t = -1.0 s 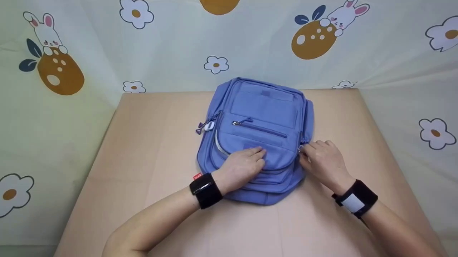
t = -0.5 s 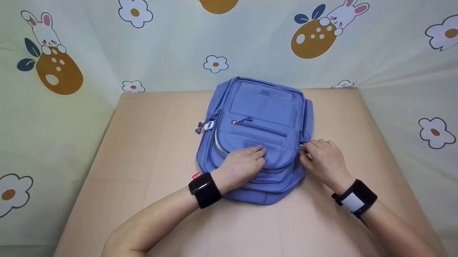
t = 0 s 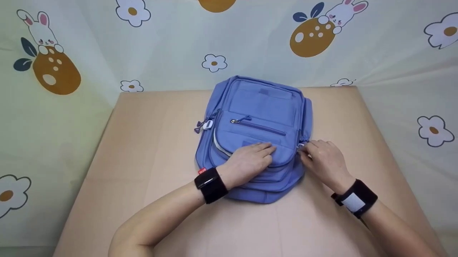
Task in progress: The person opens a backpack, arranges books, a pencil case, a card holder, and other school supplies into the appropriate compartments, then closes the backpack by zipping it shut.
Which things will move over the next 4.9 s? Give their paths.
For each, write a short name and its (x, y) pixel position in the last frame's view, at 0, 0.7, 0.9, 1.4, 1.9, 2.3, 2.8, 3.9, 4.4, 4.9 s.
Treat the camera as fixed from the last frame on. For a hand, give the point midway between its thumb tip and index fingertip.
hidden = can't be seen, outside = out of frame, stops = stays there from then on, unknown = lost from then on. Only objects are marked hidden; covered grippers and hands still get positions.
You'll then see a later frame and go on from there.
left hand: (263, 163) (263, 162) (263, 162) (241, 161) (236, 160) (236, 160) (235, 161) (220, 147) stops
right hand: (299, 154) (293, 170) (292, 171) (293, 172) (289, 173) (271, 177) (257, 174) (250, 174) (237, 167) (255, 167)

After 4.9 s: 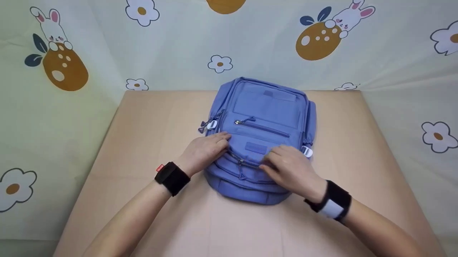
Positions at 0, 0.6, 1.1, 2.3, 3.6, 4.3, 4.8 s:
left hand: (224, 150) (224, 151) (235, 165) (217, 154) (214, 145) (214, 141) (213, 137)
right hand: (259, 168) (270, 170) (271, 170) (271, 171) (249, 164) (231, 156) (227, 153)

